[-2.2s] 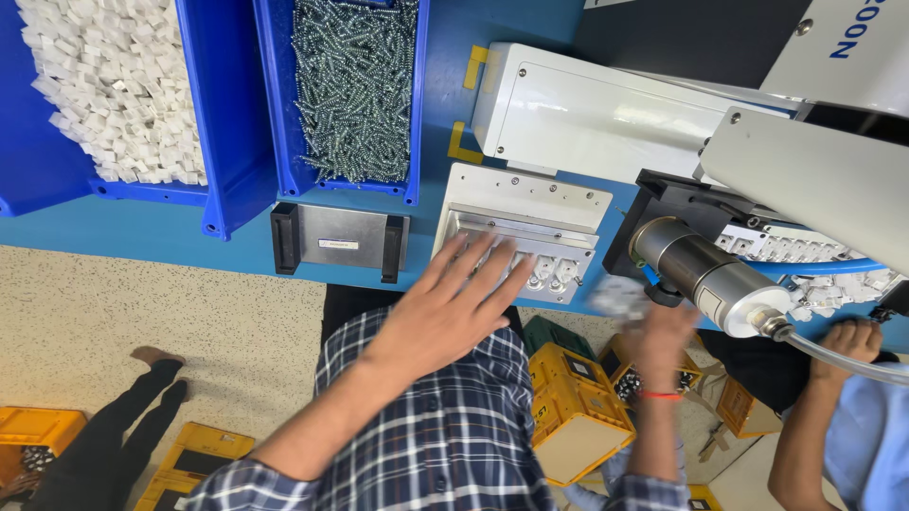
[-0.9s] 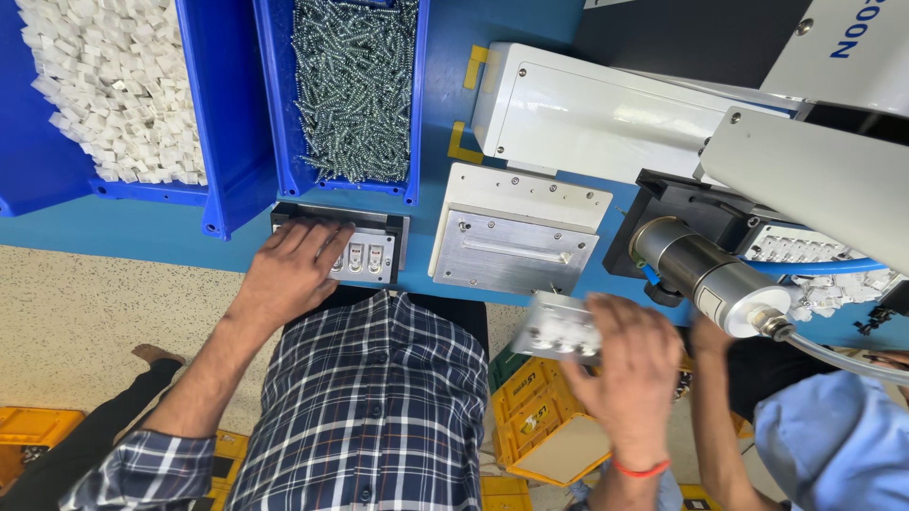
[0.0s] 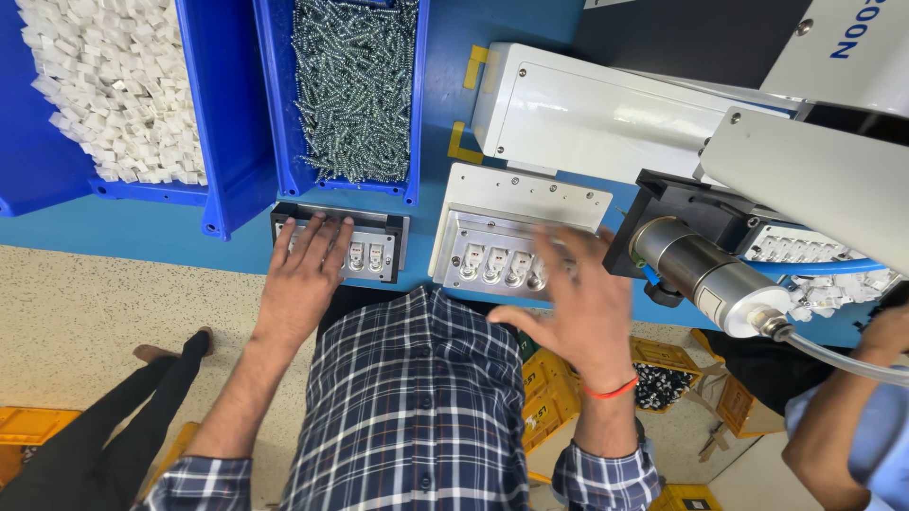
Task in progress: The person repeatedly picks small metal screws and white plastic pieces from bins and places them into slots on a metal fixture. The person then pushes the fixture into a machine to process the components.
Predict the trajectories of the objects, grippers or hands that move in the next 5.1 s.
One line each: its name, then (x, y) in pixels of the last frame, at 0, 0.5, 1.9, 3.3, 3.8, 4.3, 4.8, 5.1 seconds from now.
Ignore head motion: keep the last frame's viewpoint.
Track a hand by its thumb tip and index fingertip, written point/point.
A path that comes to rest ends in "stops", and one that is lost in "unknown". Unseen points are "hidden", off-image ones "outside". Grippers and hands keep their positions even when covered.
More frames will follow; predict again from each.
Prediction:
metal five-slot fixture plate: (514, 265) (553, 260) stops
bunch of small metal screws: hidden hidden (325, 122) (286, 311) (267, 305) (236, 301) (251, 303) (267, 301)
left hand: (346, 275)/(346, 220) (390, 297)/(390, 272) (323, 126)/(317, 108) (285, 323)/(295, 294) (266, 318)/(272, 292) (231, 309)/(238, 295) (249, 312)/(260, 293) (267, 313)/(279, 290)
right hand: (502, 321)/(546, 244) (805, 123)/(844, 107) (451, 380)/(465, 366) (300, 327)/(304, 309) (276, 323)/(285, 313) (348, 297)/(354, 290) (376, 269)/(380, 260) (367, 266)/(368, 256)

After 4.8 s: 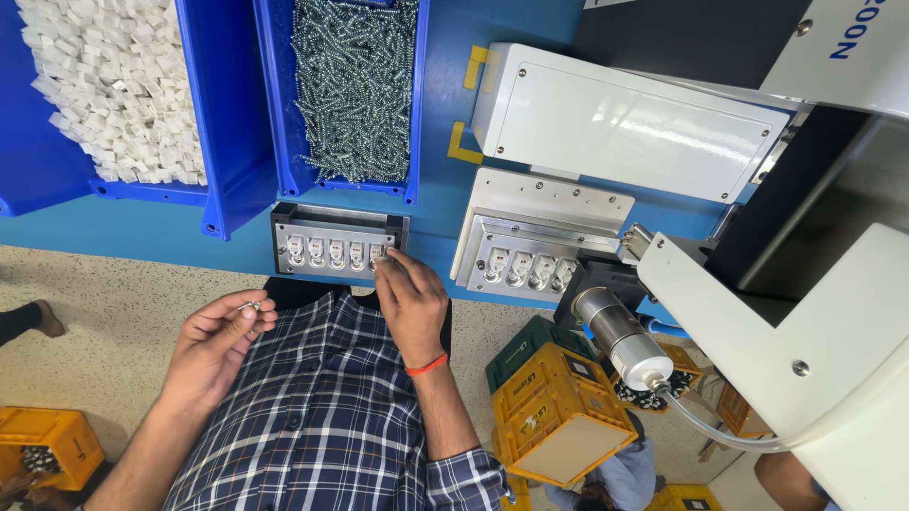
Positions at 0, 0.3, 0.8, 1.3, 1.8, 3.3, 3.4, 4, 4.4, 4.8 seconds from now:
bunch of small metal screws: (251, 305) (267, 304) (289, 306) (306, 301) (269, 279) (256, 289) (269, 292) (275, 295) hidden hidden
left hand: (250, 314)/(261, 295) (268, 315)/(280, 292) (291, 318)/(304, 296) (286, 310)/(292, 302) (262, 282)/(276, 264) (254, 287)/(268, 289) (264, 289)/(275, 292) (269, 290)/(289, 281) (263, 302)/(265, 271) (278, 312)/(274, 261)
right hand: (377, 271)/(381, 263) (368, 269)/(368, 258) (301, 320)/(303, 305) (328, 306)/(327, 301) (355, 267)/(363, 263) (338, 267)/(336, 258) (308, 285)/(309, 275) (312, 284)/(315, 273) (320, 267)/(320, 254) (282, 310)/(279, 301)

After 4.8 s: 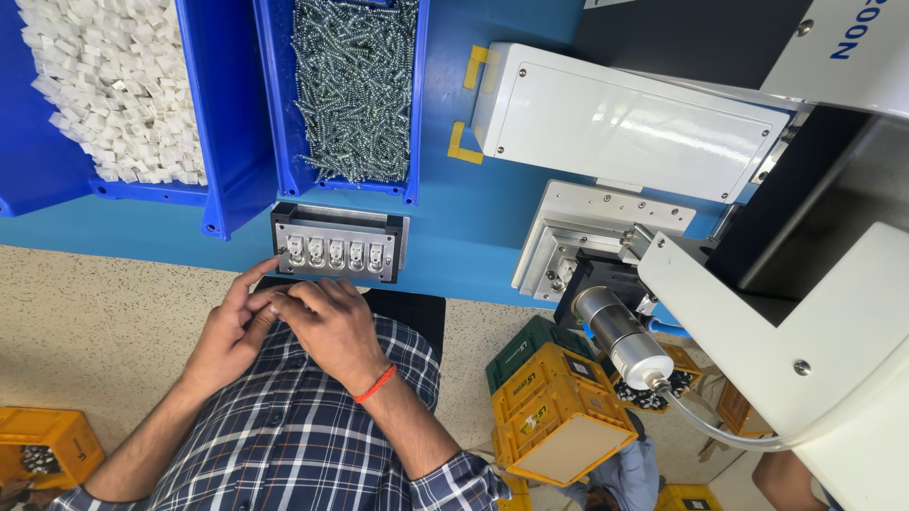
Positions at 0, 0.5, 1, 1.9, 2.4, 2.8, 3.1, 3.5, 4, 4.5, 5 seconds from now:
bunch of white plastic pieces: hidden hidden hidden (126, 126) (117, 235) (183, 320) (188, 312) (96, 237) (170, 276) (218, 301) (233, 305)
left hand: (277, 312)/(273, 261) (225, 289)/(216, 259) (202, 190)/(174, 145) (103, 92)/(129, 82) (79, 219)/(128, 240) (142, 308)/(177, 313) (159, 310)/(186, 300) (62, 221)/(106, 222) (62, 102)/(85, 79) (210, 287)/(229, 287) (227, 288)/(246, 289)
right hand: (281, 311)/(278, 301) (300, 269)/(298, 260) (286, 281)/(315, 273) (319, 335)/(337, 328) (244, 372)/(261, 341) (204, 337)/(231, 307) (201, 323)/(223, 297) (279, 296)/(275, 280) (374, 269)/(377, 259) (377, 263)/(378, 253) (376, 261)/(379, 250)

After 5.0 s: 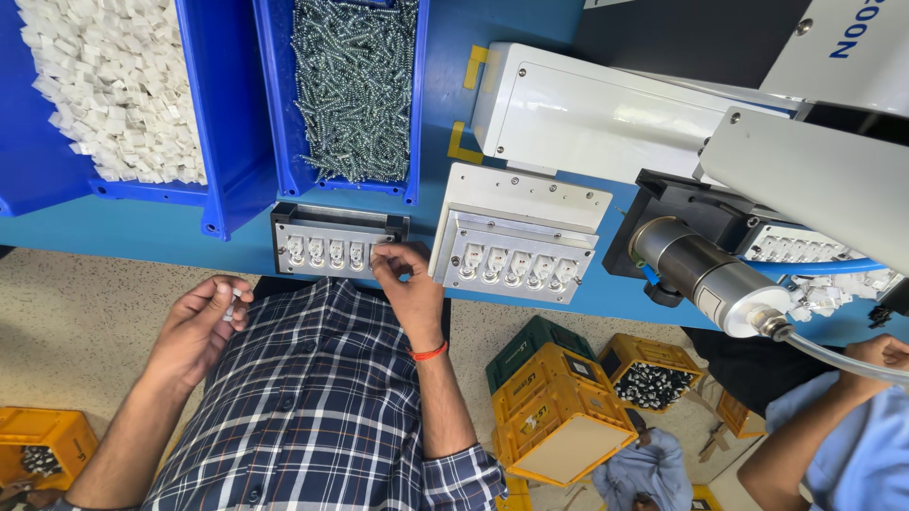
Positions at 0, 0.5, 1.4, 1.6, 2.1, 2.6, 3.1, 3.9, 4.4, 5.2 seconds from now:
bunch of white plastic pieces: (232, 304) (259, 297) (289, 297) (274, 298) (276, 301) (285, 299) (287, 296) (253, 297) (256, 296) (267, 289)
left hand: (225, 287)/(244, 288) (262, 301)/(275, 285) (292, 292)/(315, 282) (282, 290)/(303, 285) (266, 286)/(292, 285) (278, 291)/(297, 287) (309, 308)/(312, 291) (245, 286)/(256, 282) (248, 291)/(269, 278) (261, 279)/(284, 272)
right hand: (374, 260)/(377, 249) (373, 256)/(373, 246) (363, 262)/(364, 252) (354, 264)/(352, 254) (351, 257)/(352, 249) (350, 254)/(351, 246) (315, 313)/(304, 296) (331, 256)/(331, 247) (333, 254)/(329, 247) (300, 280)/(296, 271)

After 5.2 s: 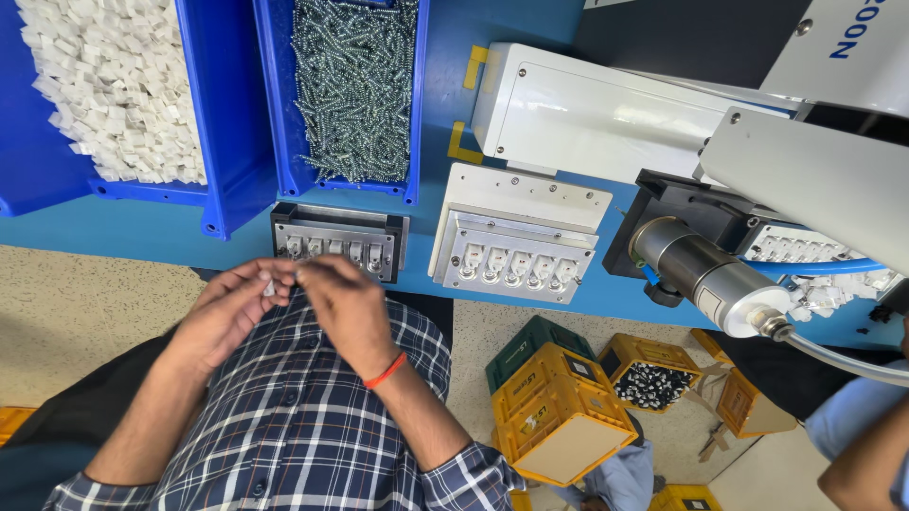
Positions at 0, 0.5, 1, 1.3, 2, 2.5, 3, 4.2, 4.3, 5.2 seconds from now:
metal five-slot fixture plate: (335, 253) (335, 253) (335, 253) (335, 253) (335, 253) (335, 253) (335, 253) (335, 253) (335, 253) (546, 325)
bunch of white plastic pieces: (270, 287) (249, 284) (245, 279) hidden hidden hidden hidden hidden hidden hidden
left hand: (264, 277)/(287, 270) (239, 271)/(259, 267) (238, 271)/(252, 268) (247, 278)/(258, 273) (128, 227)/(115, 215) (291, 261)/(286, 237) (318, 282)/(307, 249) (180, 282)/(178, 259) (288, 269)/(265, 247) (216, 304)/(207, 299)
right hand: (303, 278)/(299, 269) (314, 252)/(312, 243) (313, 244)/(307, 248) (261, 291)/(261, 279) (293, 249)/(289, 243) (319, 255)/(316, 243) (358, 264)/(353, 246) (206, 287)/(185, 261) (269, 265)/(254, 236) (529, 341)/(551, 304)

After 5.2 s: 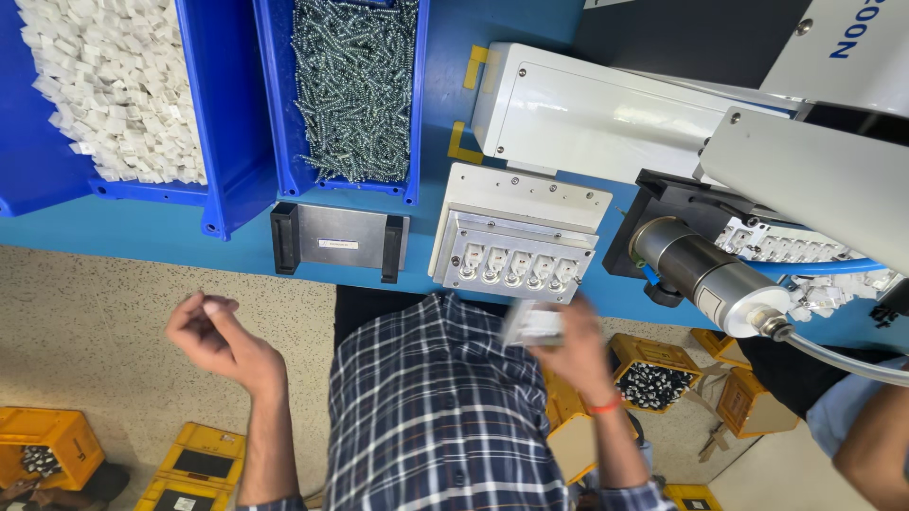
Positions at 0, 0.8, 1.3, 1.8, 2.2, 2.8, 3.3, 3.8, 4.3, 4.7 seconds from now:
metal five-slot fixture plate: (514, 265) (514, 271) (332, 278) (337, 256) stops
metal five-slot fixture plate: hidden (596, 304) (655, 308) (517, 286) (517, 269) stops
bunch of small metal screws: hidden hidden hidden hidden hidden hidden hidden (344, 103) (282, 282) (265, 321)
left hand: (213, 306)/(204, 300) (533, 283)/(554, 257) (342, 310)/(346, 249) (346, 279)/(353, 225) (399, 308)/(424, 294) (377, 322)/(371, 299) (380, 143)/(378, 89) (348, 116)/(356, 91) (277, 282)/(303, 280) (265, 329)/(281, 316)
right hand: (526, 340)/(547, 303) (695, 293)/(714, 277) (663, 325)/(687, 287) (513, 311)/(529, 248) (504, 320)/(529, 239) (749, 174)/(788, 158) (682, 278)/(723, 263) (570, 360)/(591, 352) (325, 360)/(334, 341) (284, 354)/(291, 330)

